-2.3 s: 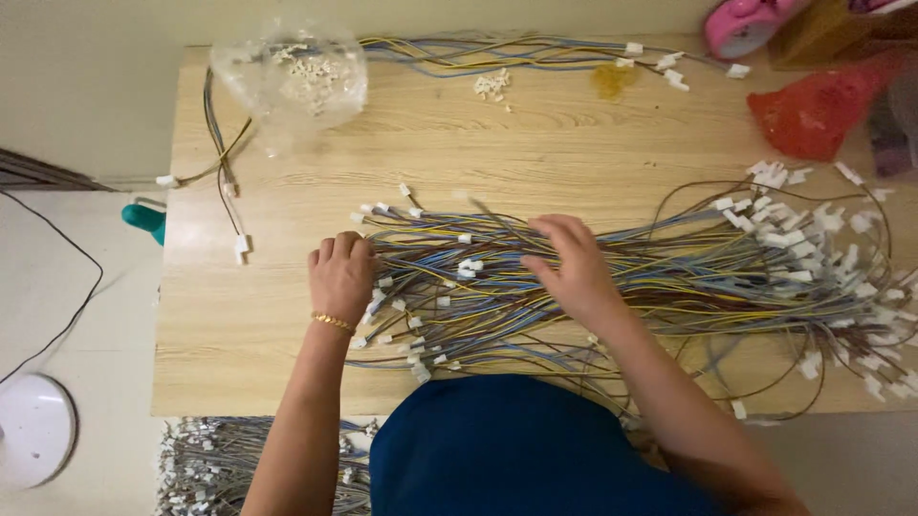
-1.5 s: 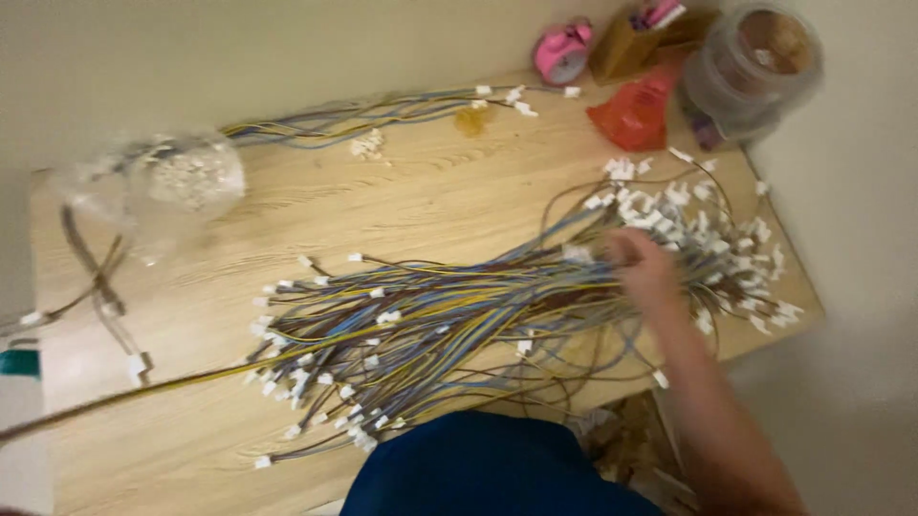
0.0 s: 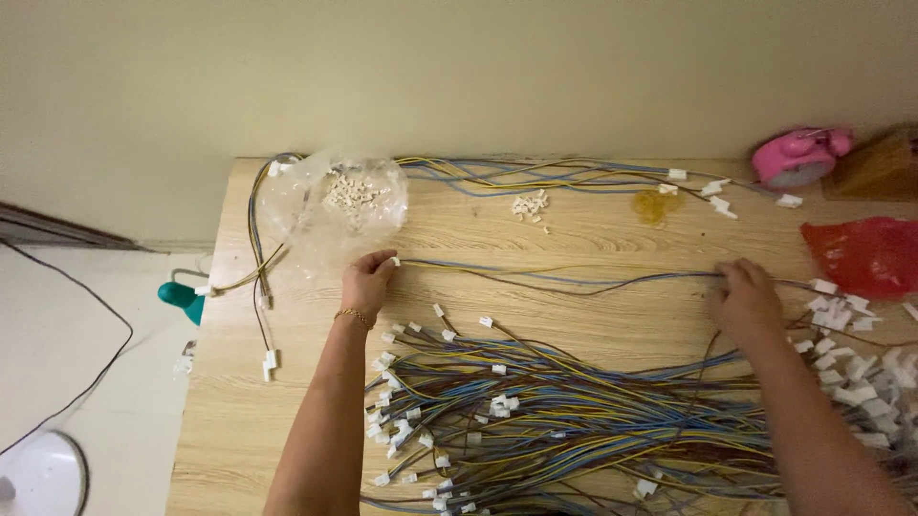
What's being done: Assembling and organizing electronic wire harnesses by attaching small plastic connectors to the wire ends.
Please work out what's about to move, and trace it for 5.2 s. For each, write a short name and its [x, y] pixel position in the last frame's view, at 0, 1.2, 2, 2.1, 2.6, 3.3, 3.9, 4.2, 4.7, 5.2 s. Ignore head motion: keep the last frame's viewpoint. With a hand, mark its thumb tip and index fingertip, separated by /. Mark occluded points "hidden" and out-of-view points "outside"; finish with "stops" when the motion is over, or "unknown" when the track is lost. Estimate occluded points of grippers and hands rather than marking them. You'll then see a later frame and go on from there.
blue, yellow and brown wire harness: [574, 282] [709, 305] [623, 263] stops
blue, yellow and brown wire harness: hidden hidden hidden hidden [621, 363] [692, 396] [687, 384] [670, 382] [624, 380] [778, 407]
left hand: [395, 260]/[398, 252] [497, 287]/[500, 275] [456, 316]/[458, 302] [481, 317]/[486, 302] [494, 336]/[495, 331] [538, 351]/[544, 336] [513, 372]/[524, 354] [492, 372]/[500, 355] [439, 363]/[445, 350] [504, 393]/[510, 383]
right hand: [712, 288]/[721, 262] [523, 296]/[523, 291] [603, 373]/[605, 361] [594, 378]/[596, 361] [594, 378]/[593, 352] [590, 362]/[597, 321] [779, 393]/[775, 381] [814, 400]/[804, 389] [771, 397]/[774, 387] outside

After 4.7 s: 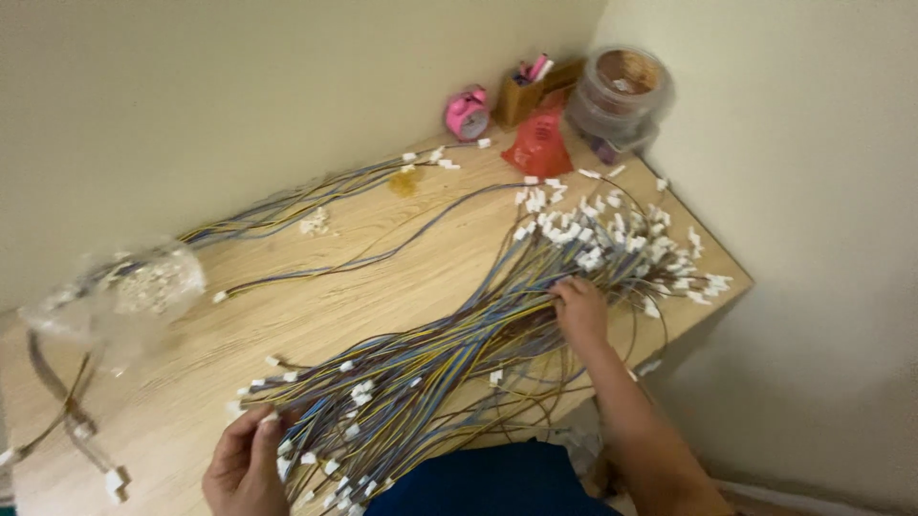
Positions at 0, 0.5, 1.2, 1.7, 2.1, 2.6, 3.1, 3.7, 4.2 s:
blue, yellow and brown wire harness: [445, 344] [519, 295] [381, 277] [427, 303] [415, 329] [409, 323] [427, 324] [431, 344] [437, 346]
tiny white plastic connector clip: hidden hidden hidden hidden hidden [329, 259] [330, 353] [331, 396] [336, 381]
left hand: [270, 422]/[271, 408] [335, 409]/[335, 398] [126, 442]/[131, 440] [245, 425]/[248, 411] [274, 411]/[275, 400] [279, 390]/[279, 379] [294, 382]/[294, 364] [281, 404]/[287, 389] [292, 400]/[294, 388]
right hand: [555, 297]/[553, 289] [676, 193]/[670, 185] [610, 143]/[599, 134] [534, 221]/[529, 218] [348, 248]/[352, 241] [326, 251]/[329, 250] [335, 355]/[331, 349] [337, 403]/[333, 391] [337, 396]/[327, 376]

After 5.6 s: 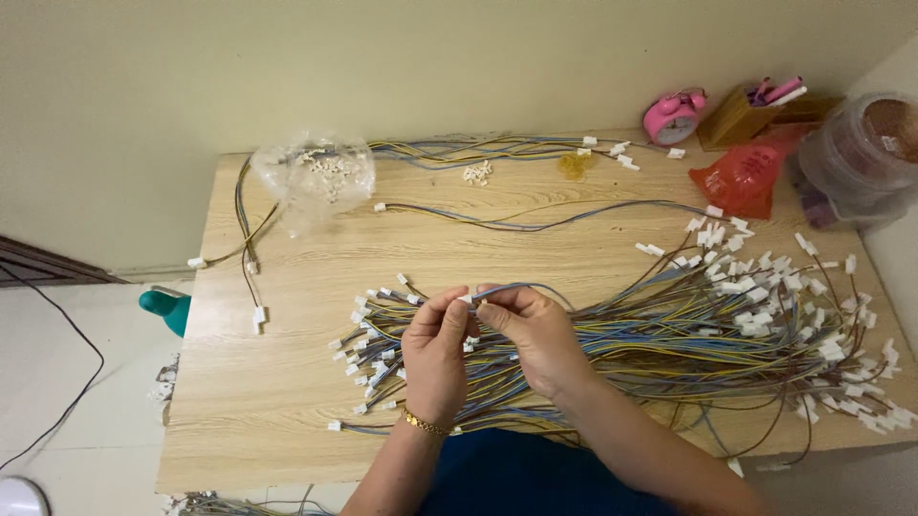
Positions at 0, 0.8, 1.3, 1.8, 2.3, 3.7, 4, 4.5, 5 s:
blue, yellow and brown wire harness: [577, 310] [586, 302] [576, 302] [572, 299] [586, 290] [554, 292] [564, 293] [579, 287] [586, 294]
tiny white plastic connector clip: hidden hidden hidden hidden hidden [444, 313] [446, 291] stops
left hand: [462, 305]/[467, 292] [463, 311]/[469, 294] [463, 311]/[470, 296] [465, 313]/[469, 295] [416, 294]/[426, 287] [421, 273]/[431, 264] [422, 284]/[432, 273] [433, 289]/[440, 278] [432, 292]/[441, 279]
right hand: [486, 308]/[481, 298] [491, 309]/[483, 299] [491, 307]/[484, 302] [483, 314]/[479, 309] [503, 257]/[500, 260] [454, 314]/[450, 305] [457, 291]/[448, 284] stops

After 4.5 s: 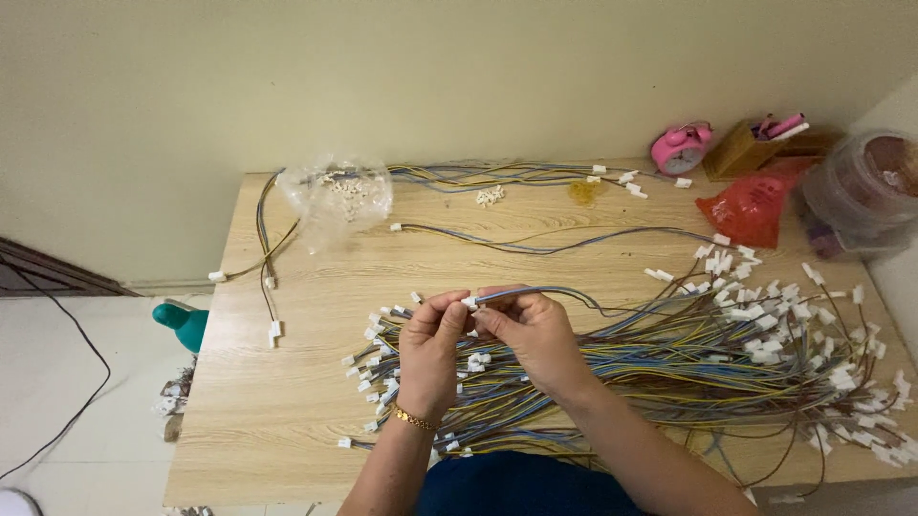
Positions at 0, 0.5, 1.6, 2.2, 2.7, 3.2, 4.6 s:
blue, yellow and brown wire harness: [602, 308] [610, 315] [590, 322] [592, 324] [610, 325] [521, 262] [547, 226]
left hand: [459, 307]/[466, 296] [459, 310]/[467, 297] [475, 314]/[481, 301] [475, 312]/[480, 300] [451, 300]/[454, 289] [290, 249]/[295, 246] [427, 336]/[429, 325]
right hand: [485, 314]/[478, 298] [487, 314]/[480, 301] [498, 321]/[496, 306] [501, 316]/[491, 309] [511, 322]/[513, 305] [751, 276]/[748, 262] [569, 351]/[570, 332]

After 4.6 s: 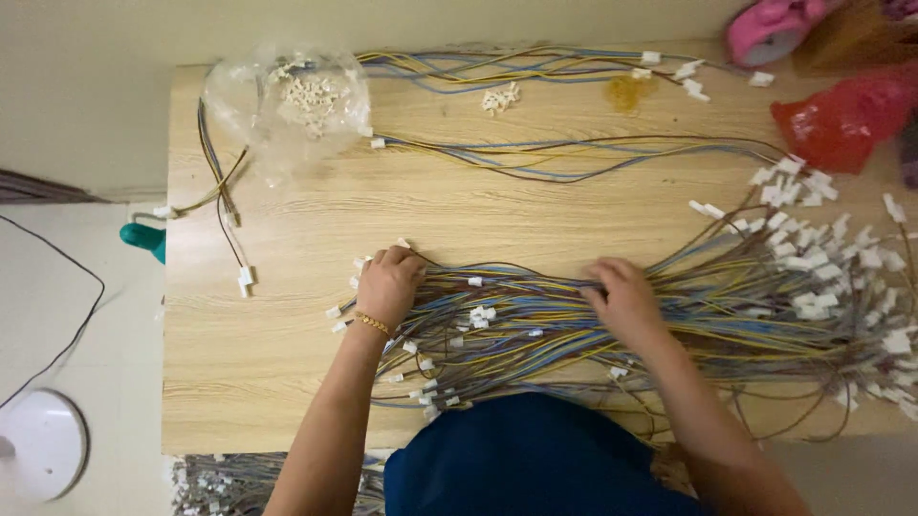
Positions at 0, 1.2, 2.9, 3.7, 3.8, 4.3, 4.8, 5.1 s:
blue, yellow and brown wire harness: hidden hidden [556, 340] [565, 335] [542, 324] [566, 302] [558, 308] [571, 302]
left hand: [421, 275]/[423, 263] [475, 286]/[466, 273] [431, 337]/[431, 333] [288, 363]/[305, 347] [289, 311]/[322, 321] [285, 294]/[310, 310] [282, 330]/[277, 314] [318, 313]/[318, 304]
right hand: [584, 290]/[587, 268] [574, 337]/[577, 317] [554, 330]/[565, 296] [831, 329]/[834, 320] [818, 329]/[821, 317] outside [820, 295]/[819, 285] [809, 299]/[825, 288]

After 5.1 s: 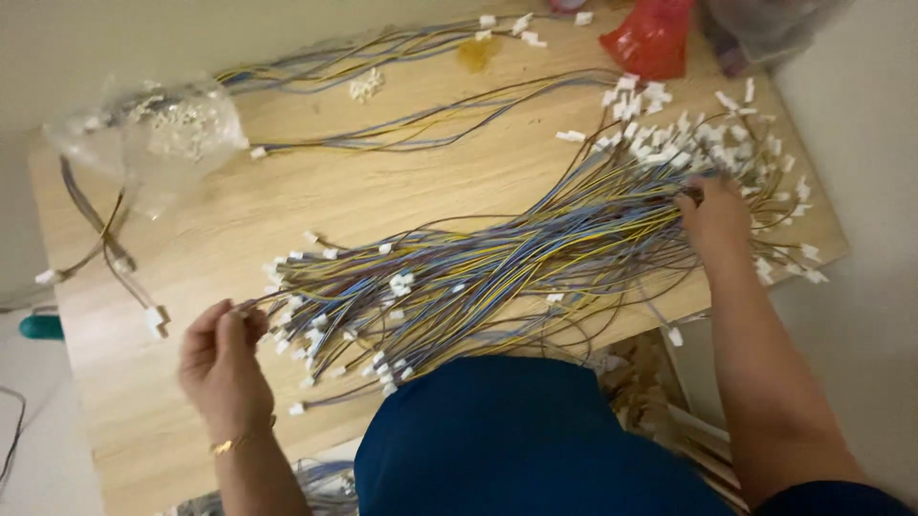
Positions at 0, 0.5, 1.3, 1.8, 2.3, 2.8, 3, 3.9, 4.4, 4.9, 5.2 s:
blue, yellow and brown wire harness: hidden hidden hidden [518, 283] [418, 250] [499, 283] [502, 231] [480, 207] [464, 206] [483, 174] [491, 190]
tiny white plastic connector clip: hidden hidden hidden hidden hidden hidden hidden hidden [363, 113] [389, 183] [375, 242]
left hand: [231, 317]/[229, 309] [360, 366]/[352, 362] [407, 370]/[397, 366] [391, 347]/[387, 344] [137, 340]/[117, 328] [205, 304]/[212, 302] [207, 299]/[212, 298] [315, 271]/[322, 257] [314, 270]/[320, 259] [303, 237]/[312, 223] [311, 247]/[319, 229]
right hand: [679, 196]/[688, 184] [493, 322]/[491, 308] [480, 319]/[481, 313] [471, 329]/[469, 285] [686, 190]/[663, 171] [730, 132]/[723, 127] [748, 110]/[733, 116] [419, 119]/[421, 111] [360, 119]/[373, 118] [399, 184]/[390, 184] [386, 244]/[369, 238]

